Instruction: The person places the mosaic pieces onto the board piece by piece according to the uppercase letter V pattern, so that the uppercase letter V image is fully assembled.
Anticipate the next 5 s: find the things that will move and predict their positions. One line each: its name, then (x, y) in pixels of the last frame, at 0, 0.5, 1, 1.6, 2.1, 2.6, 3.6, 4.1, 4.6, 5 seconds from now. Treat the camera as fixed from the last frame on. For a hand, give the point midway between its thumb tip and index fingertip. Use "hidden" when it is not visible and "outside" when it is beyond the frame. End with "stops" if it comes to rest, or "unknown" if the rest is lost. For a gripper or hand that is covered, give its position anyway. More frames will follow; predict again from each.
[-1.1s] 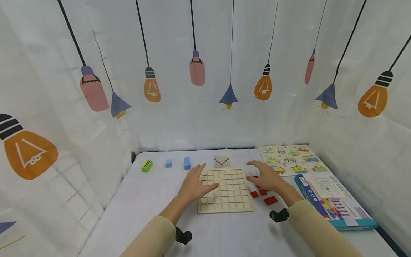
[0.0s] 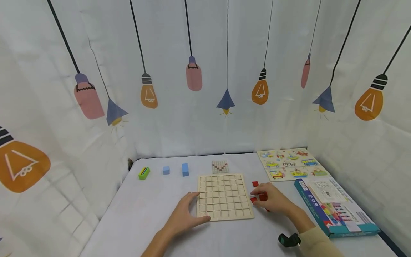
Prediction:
red square mosaic tile: (254, 200) (254, 200) (254, 199) (249, 194) (238, 195) (227, 201) (224, 205) stops
right hand: (246, 202) (247, 204) (247, 202) (242, 198) (229, 199) (219, 205) (215, 209) (221, 201) (227, 196) (236, 189)

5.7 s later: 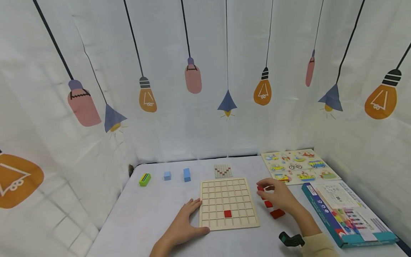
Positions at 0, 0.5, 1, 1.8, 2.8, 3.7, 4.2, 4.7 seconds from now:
red square mosaic tile: (260, 188) (260, 188) (260, 188) (260, 187) (252, 188) (241, 193) (233, 196) (225, 203)
right hand: (252, 190) (255, 190) (254, 190) (252, 191) (244, 191) (232, 198) (223, 201) (215, 207)

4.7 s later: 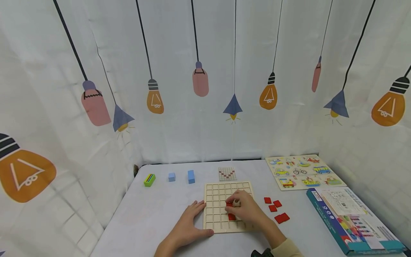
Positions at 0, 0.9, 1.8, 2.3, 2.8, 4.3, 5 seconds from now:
right hand: (219, 209) (212, 213) (218, 208) (229, 201) (241, 198) (259, 202) (258, 203)

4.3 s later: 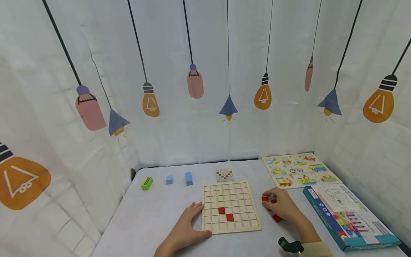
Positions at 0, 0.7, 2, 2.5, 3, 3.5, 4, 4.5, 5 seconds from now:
red square mosaic tile: (265, 199) (264, 198) (245, 201) (234, 202) (227, 203) (221, 201) (215, 202) stops
right hand: (257, 201) (256, 202) (236, 205) (225, 206) (217, 207) (212, 205) (206, 205) stops

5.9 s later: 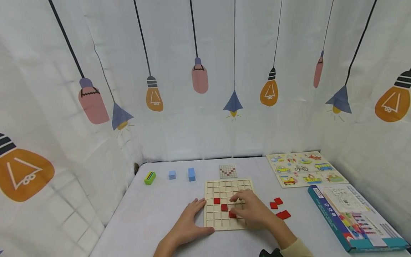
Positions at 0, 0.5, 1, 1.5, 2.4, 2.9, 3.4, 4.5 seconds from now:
red square mosaic tile: (274, 206) hidden hidden hidden (273, 205) (272, 203) (266, 201) (247, 202)
right hand: (224, 209) (237, 207) (250, 203) (261, 202) (264, 209) (263, 207) (258, 205) (237, 206)

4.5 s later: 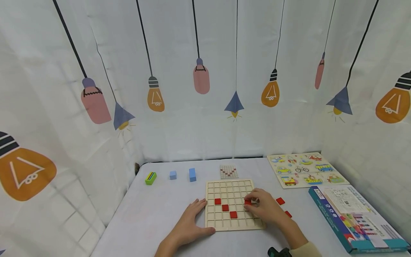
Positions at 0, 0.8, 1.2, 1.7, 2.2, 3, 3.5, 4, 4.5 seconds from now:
red square mosaic tile: (248, 202) (231, 199) (222, 195) (214, 193) (210, 193) stops
right hand: (238, 206) (221, 202) (213, 199) (205, 196) (200, 198) (201, 197) (207, 202) (217, 205) (229, 207)

